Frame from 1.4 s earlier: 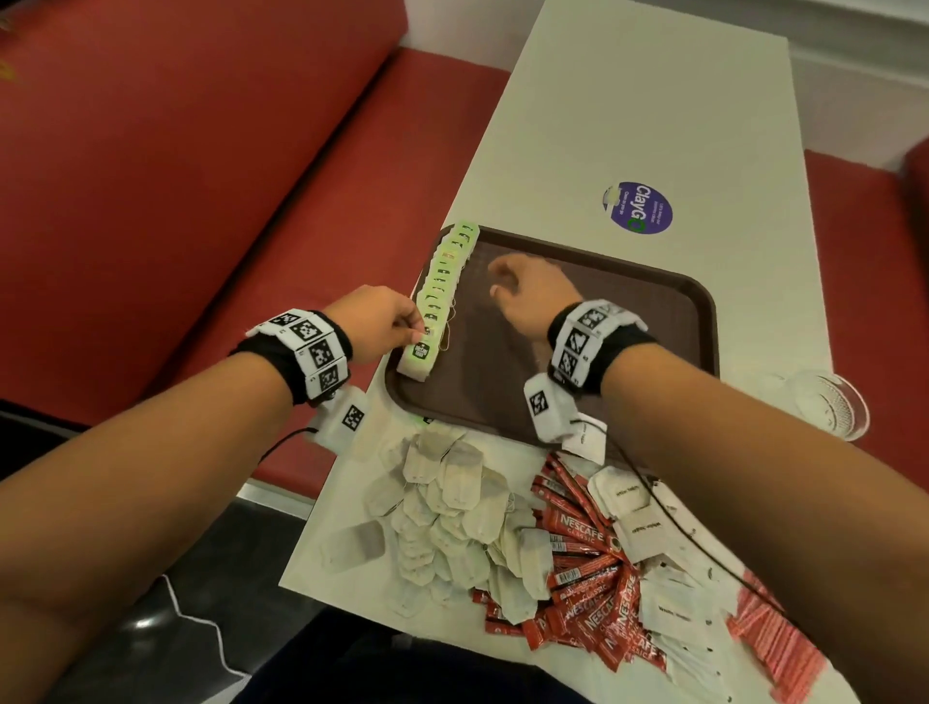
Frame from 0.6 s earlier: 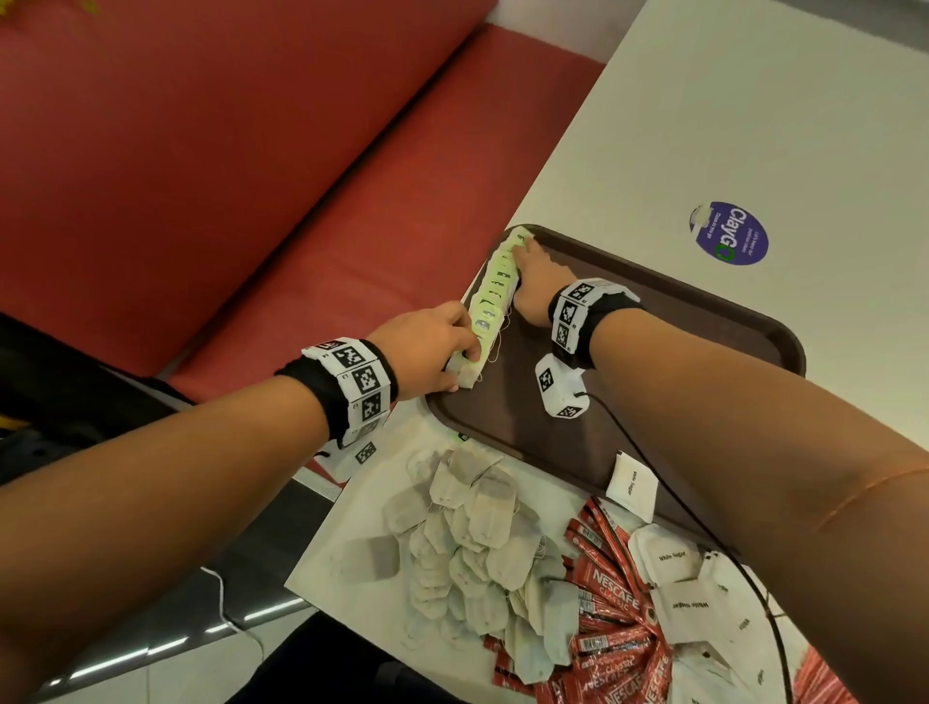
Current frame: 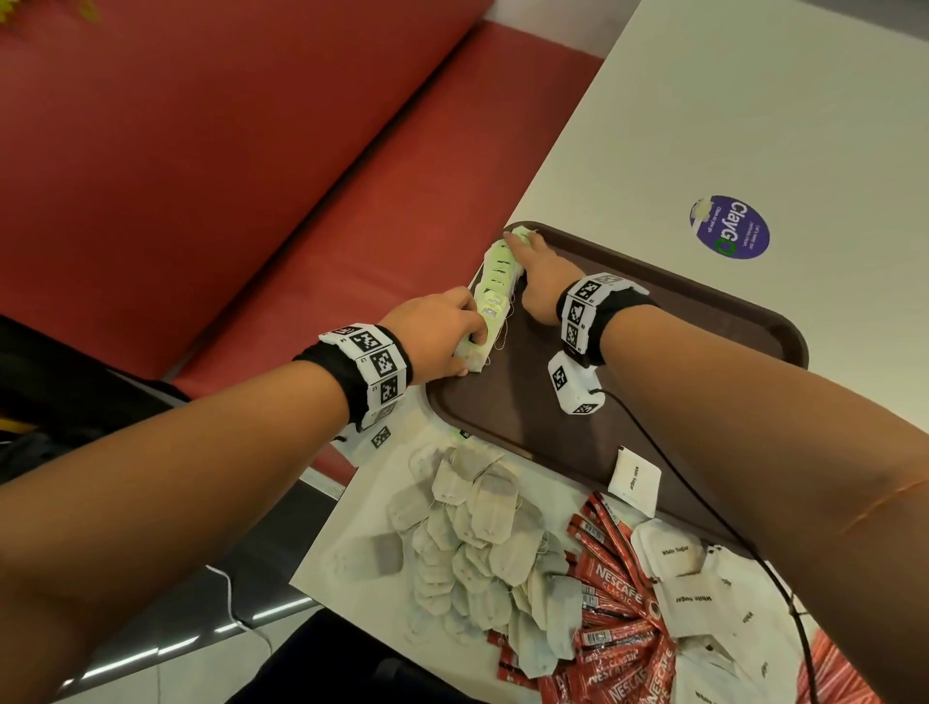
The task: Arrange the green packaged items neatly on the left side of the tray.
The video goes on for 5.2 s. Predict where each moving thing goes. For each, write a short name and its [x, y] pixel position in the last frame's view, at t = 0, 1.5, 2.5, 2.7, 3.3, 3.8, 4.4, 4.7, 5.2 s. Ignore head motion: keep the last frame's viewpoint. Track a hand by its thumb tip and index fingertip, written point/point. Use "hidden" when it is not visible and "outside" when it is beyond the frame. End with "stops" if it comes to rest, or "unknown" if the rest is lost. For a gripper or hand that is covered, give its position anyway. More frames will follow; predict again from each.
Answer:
green-tagged tea bag: hidden hidden [516, 411] [518, 408] [497, 362] [475, 357] hidden hidden hidden
green-tagged tea bag: hidden hidden [566, 432] [566, 406] [540, 382] [543, 384] [542, 396] [547, 393] [548, 376]
left hand: [463, 371]/[477, 339] [477, 465]/[466, 454] [504, 411]/[508, 413] [502, 407]/[522, 408] [489, 337]/[489, 344] [480, 331]/[478, 334] [497, 350]/[470, 333] [517, 321]/[487, 283] [554, 345]/[531, 350]
right hand: [536, 294]/[508, 232] [484, 543]/[484, 499] [529, 416]/[542, 408] [528, 393]/[530, 396] [506, 374]/[511, 386] [528, 369]/[534, 379] [524, 384]/[536, 399] [534, 380]/[541, 394] [532, 363]/[540, 380]

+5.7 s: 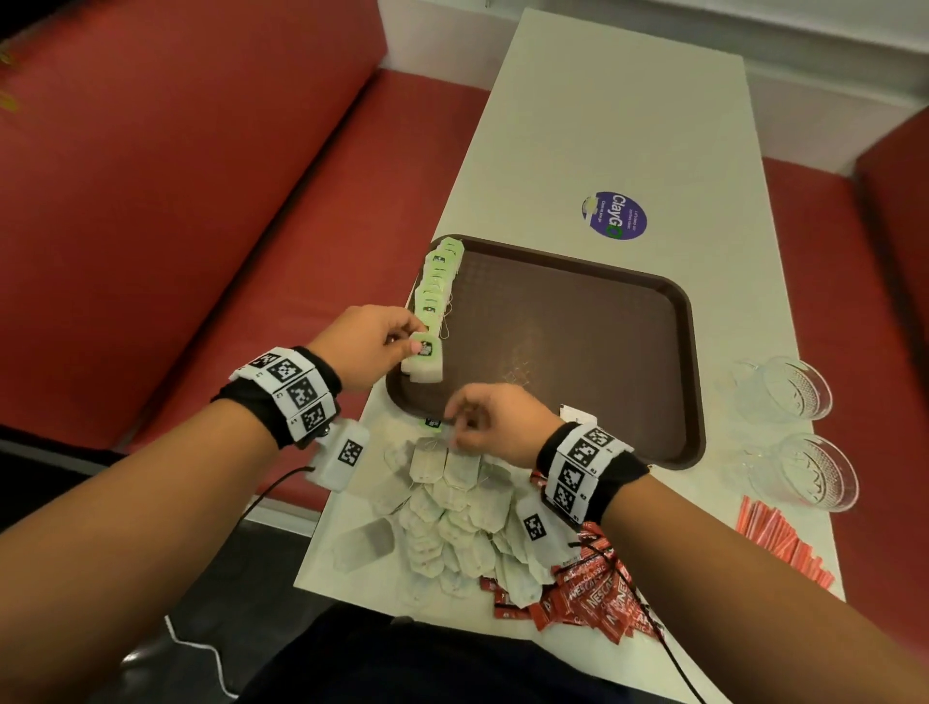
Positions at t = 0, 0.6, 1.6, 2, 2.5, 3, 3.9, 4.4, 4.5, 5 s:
green-tagged tea bag: hidden hidden [431, 450] [415, 389] [416, 372] [420, 362] [420, 370] hidden hidden hidden
green-tagged tea bag: hidden hidden [474, 445] [477, 432] [484, 424] [479, 407] [449, 355] [419, 373] stops
green-tagged tea bag: hidden hidden hidden hidden hidden [501, 404] [489, 403] [487, 400] [486, 398] [478, 399]
left hand: [420, 346]/[424, 340] [428, 373]/[418, 350] [427, 452]/[430, 447] [410, 373]/[422, 368] [421, 360]/[414, 344] [422, 384]/[422, 363] [442, 340]/[442, 343] [415, 356]/[412, 345] [429, 371]/[418, 353] [445, 372]/[430, 364]
right hand: [451, 442]/[446, 418] [460, 468]/[453, 461] [472, 427]/[481, 434] [492, 408]/[471, 418] [491, 398]/[477, 402] [478, 391]/[484, 391] [479, 388]/[477, 377] [494, 398]/[490, 390] [492, 396]/[489, 392] [487, 396]/[481, 382]

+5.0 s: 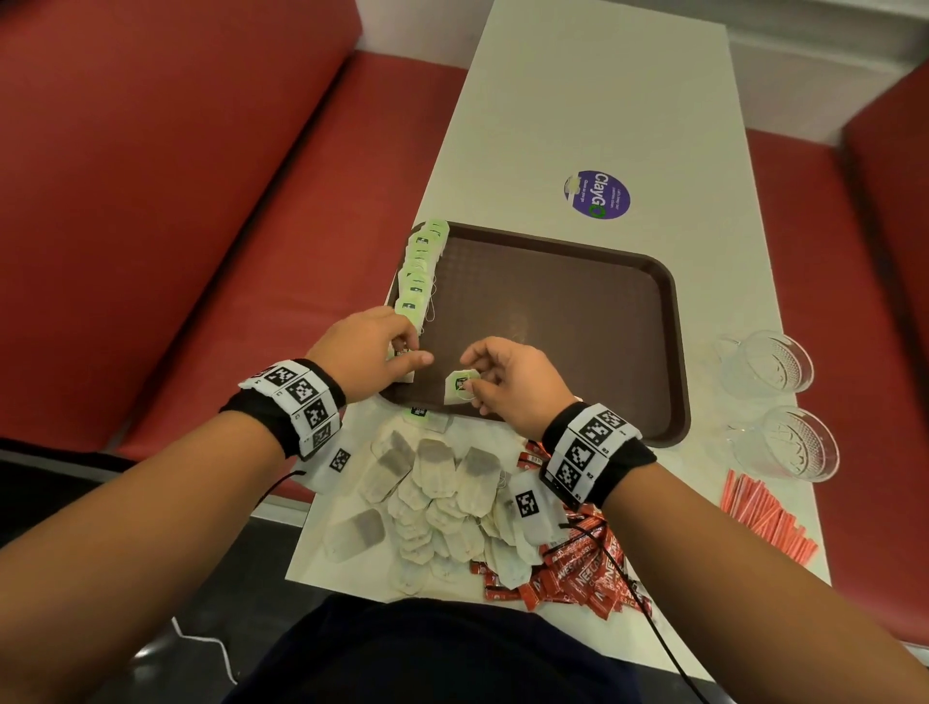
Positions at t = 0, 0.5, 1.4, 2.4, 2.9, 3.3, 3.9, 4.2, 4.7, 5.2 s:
green-tagged tea bag: [460, 386] [404, 359] stops
green-tagged tea bag: hidden hidden [444, 433] [452, 441] [472, 407] [492, 370] [520, 282] [523, 286] [516, 283] [506, 267]
green-tagged tea bag: hidden hidden hidden [423, 486] [443, 433] [465, 371] [459, 239] [459, 245] [470, 239] [472, 237]
left hand: [428, 360]/[413, 353] [401, 347]/[400, 344] [414, 386]/[397, 362] [424, 518]/[441, 467] [437, 425]/[438, 421] [461, 360]/[465, 359] [452, 243]/[449, 232] [450, 245]/[444, 225] [481, 246]/[467, 251] [502, 257]/[499, 257]
right hand: [470, 383]/[463, 369] [446, 411]/[435, 402] [456, 433]/[479, 429] [472, 445]/[476, 439] [495, 421]/[469, 392] [474, 382]/[475, 380] [511, 299]/[510, 294] [513, 292]/[511, 289] [510, 284]/[508, 285] [507, 288]/[514, 291]

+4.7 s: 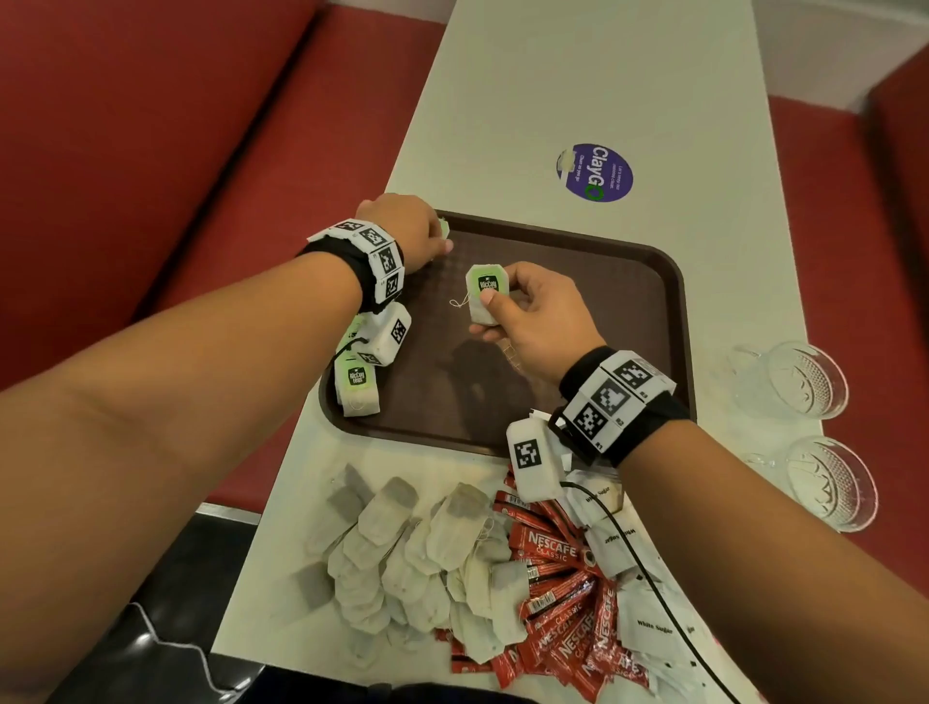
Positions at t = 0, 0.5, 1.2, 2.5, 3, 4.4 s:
green-tagged tea bag: [488, 292] [476, 271] [422, 246] [422, 258] [422, 258] hidden
green-tagged tea bag: hidden hidden hidden [462, 454] [466, 446] [417, 252]
green-tagged tea bag: hidden hidden hidden [492, 430] [489, 431] [502, 351]
left hand: [455, 237]/[439, 243] [474, 256]/[469, 256] [424, 223]/[416, 211] [428, 459]/[486, 445] [455, 439]/[466, 431] [413, 237]/[411, 227]
right hand: [484, 289]/[481, 291] [480, 295]/[488, 298] [466, 519]/[455, 474] [480, 442]/[486, 429] [479, 446]/[470, 429] [490, 355]/[497, 360]

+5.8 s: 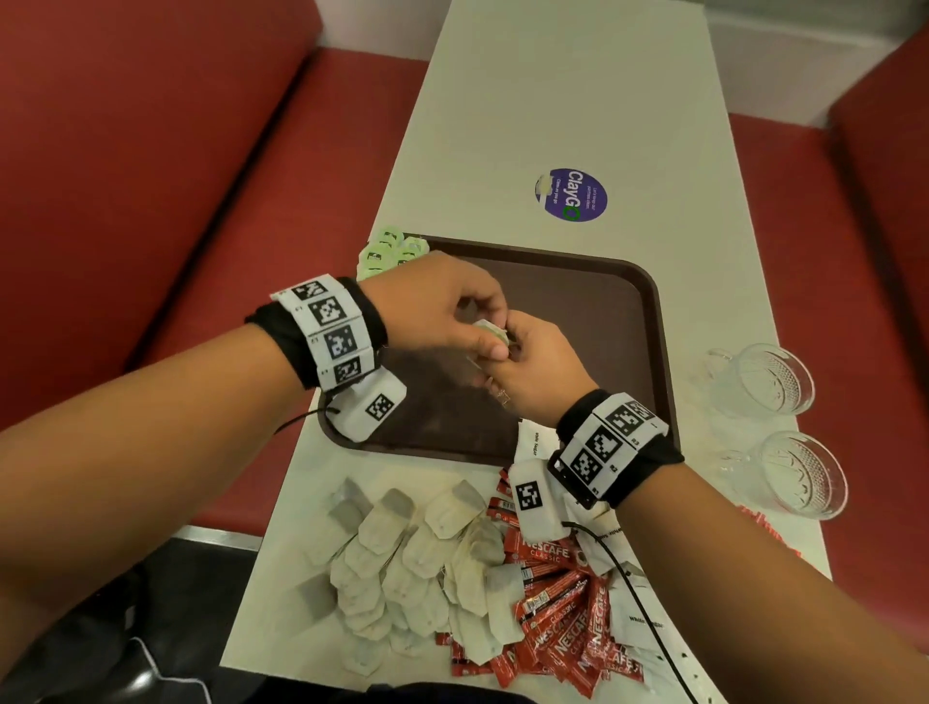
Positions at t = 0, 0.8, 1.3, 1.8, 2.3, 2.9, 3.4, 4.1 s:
green-tagged tea bag: [492, 334] [404, 300] [411, 295] [407, 296] [402, 297] [402, 297] [402, 297] hidden
green-tagged tea bag: [453, 509] [446, 511] [450, 514] [448, 467] [496, 463] [488, 478] [477, 422] [502, 374]
green-tagged tea bag: hidden hidden hidden hidden hidden [440, 469] [435, 411] [408, 289]
left hand: [505, 346]/[497, 331] [409, 288]/[411, 276] [430, 288]/[419, 271] [440, 290]/[429, 284] [429, 570]/[438, 538] [452, 470]/[456, 467] [445, 412]/[448, 403] [400, 288]/[392, 265]
right hand: [476, 349]/[477, 345] [457, 522]/[437, 484] [466, 495]/[459, 494] [457, 469]/[468, 462] [507, 460]/[487, 464] [442, 495]/[469, 483] [433, 420]/[451, 422] [476, 371]/[500, 374]

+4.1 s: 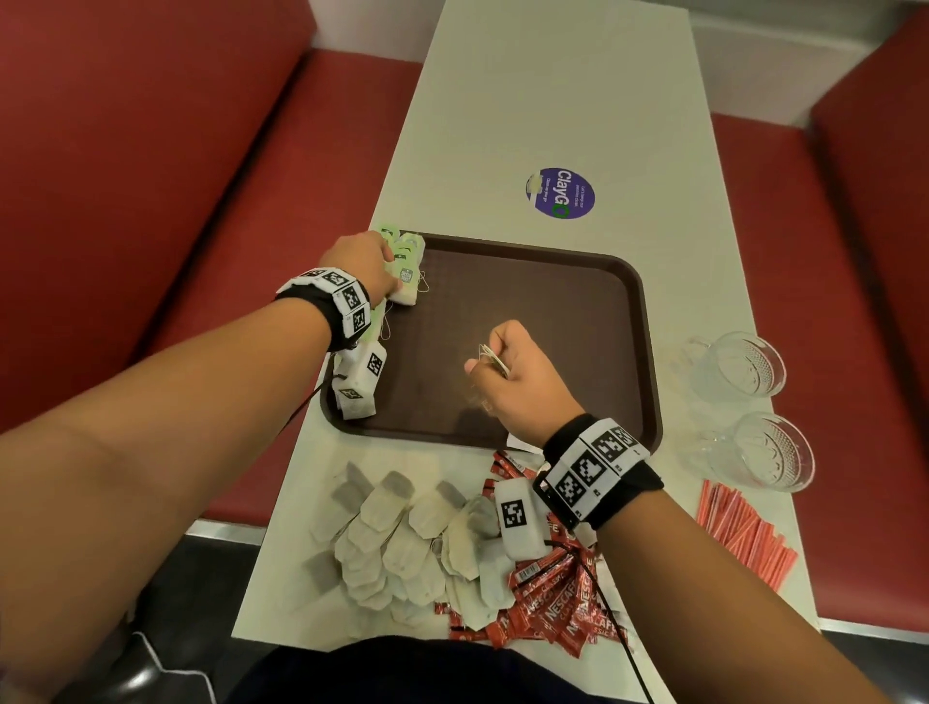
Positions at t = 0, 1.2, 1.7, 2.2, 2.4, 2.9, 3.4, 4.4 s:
green-tagged tea bag: [493, 359] [494, 357] [402, 333] [398, 295] [399, 301] [397, 305] stops
green-tagged tea bag: hidden hidden hidden hidden hidden [468, 523] [485, 469] [515, 448]
left hand: [397, 282]/[389, 261] [491, 360]/[485, 351] [400, 320]/[402, 317] [390, 283]/[388, 277] [405, 285]/[396, 272] [422, 317]/[414, 312] [445, 512]/[456, 494] [473, 439]/[468, 443]
right hand: [470, 357]/[492, 360] [465, 364]/[479, 370] [458, 481]/[459, 446] [475, 508]/[469, 508] [468, 516]/[468, 504] [482, 503]/[469, 498] [501, 457]/[487, 464] [483, 455]/[487, 463]

